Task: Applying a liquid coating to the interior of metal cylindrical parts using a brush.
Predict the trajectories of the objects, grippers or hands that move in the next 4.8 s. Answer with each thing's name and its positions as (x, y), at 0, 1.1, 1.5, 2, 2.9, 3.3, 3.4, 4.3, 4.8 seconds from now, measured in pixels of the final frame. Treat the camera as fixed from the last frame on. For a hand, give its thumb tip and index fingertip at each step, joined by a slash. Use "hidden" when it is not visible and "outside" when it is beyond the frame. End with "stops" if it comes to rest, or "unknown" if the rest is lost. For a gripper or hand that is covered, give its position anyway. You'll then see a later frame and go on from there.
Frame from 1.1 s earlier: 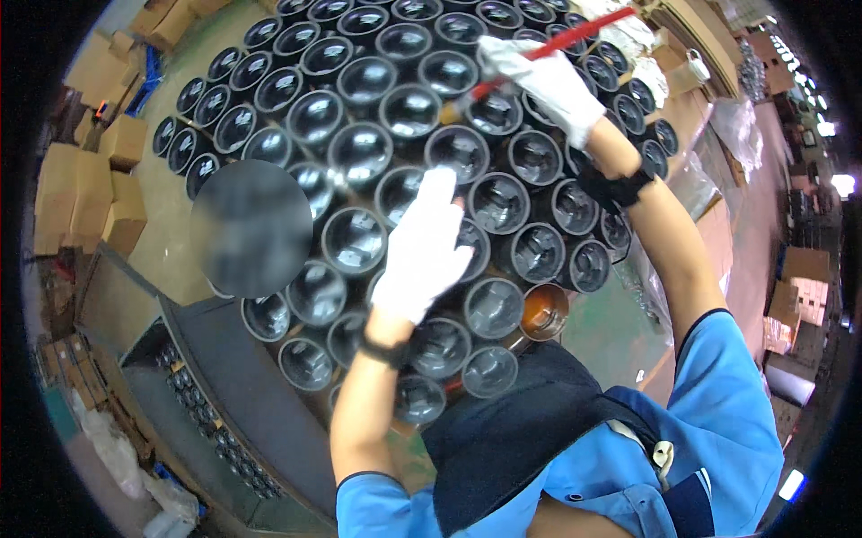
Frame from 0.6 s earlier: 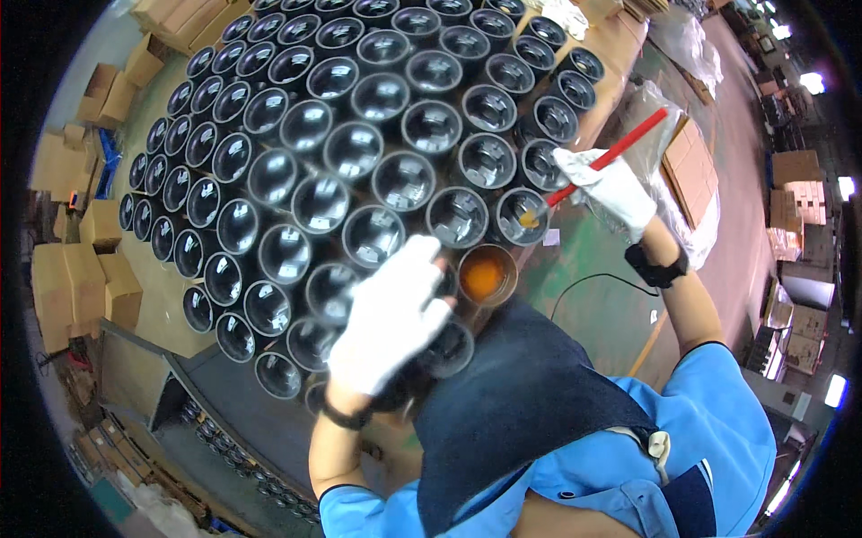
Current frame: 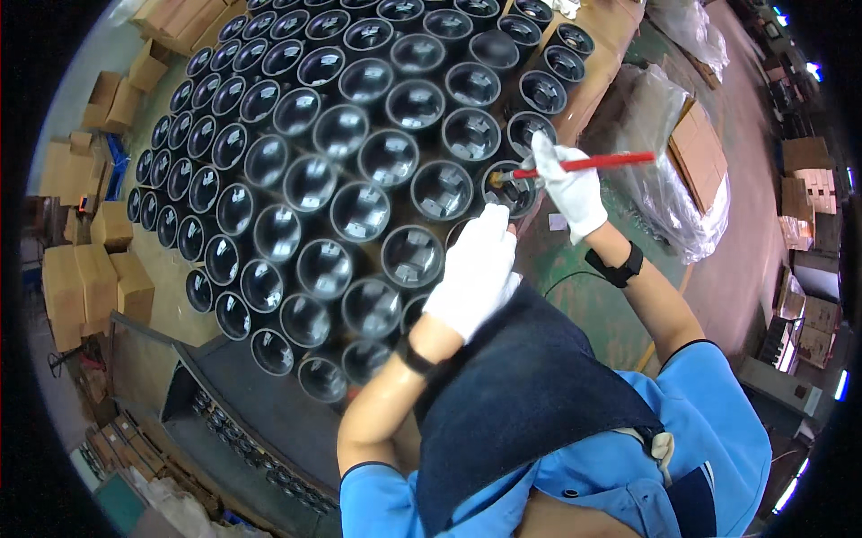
red-handled paintbrush: (572, 165) (560, 176) (551, 218) (563, 215) (524, 130) (559, 118) (568, 137) (475, 114) (502, 118)
left hand: (510, 270)/(510, 228) (474, 298)/(469, 272) (476, 315)/(472, 292) (493, 323)/(492, 303) (561, 208)/(552, 180) (564, 210)/(555, 184) (564, 209)/(556, 182) (525, 187)/(500, 162) (527, 190)/(499, 163)
right hand: (532, 139)/(531, 174) (512, 167)/(528, 179) (510, 229)/(524, 227) (518, 222)/(530, 225) (521, 138)/(533, 139) (523, 116)/(525, 122) (532, 128)/(526, 117) (458, 130)/(477, 133) (462, 124)/(462, 123)

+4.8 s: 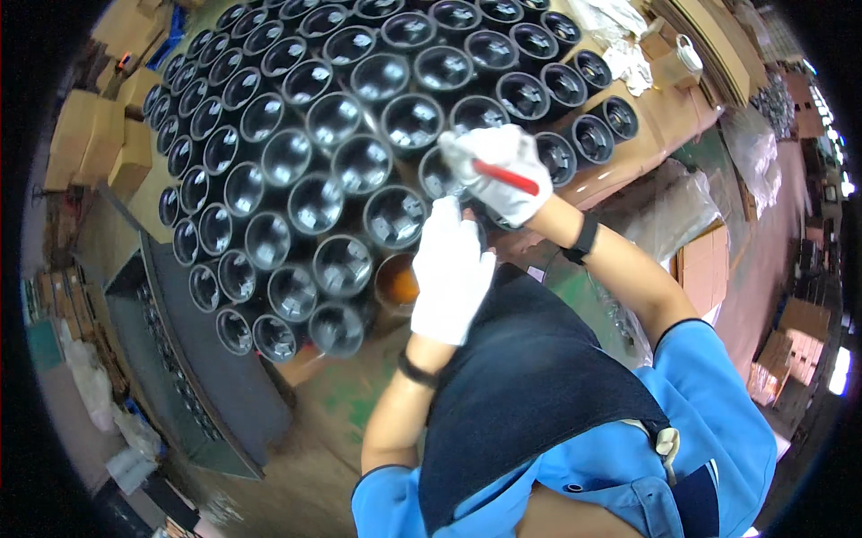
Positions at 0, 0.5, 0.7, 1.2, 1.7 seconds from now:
red-handled paintbrush: (492, 171) (621, 133) (571, 129) (598, 151) (627, 138)
left hand: (485, 250)/(468, 213) (545, 253)/(546, 217) (555, 236)/(557, 200) (554, 236)/(552, 210) (560, 233)/(558, 207)
right hand: (446, 160)/(450, 158) (579, 120)/(575, 140) (548, 132)/(557, 154) (559, 128)/(550, 148) (592, 130)/(583, 129)

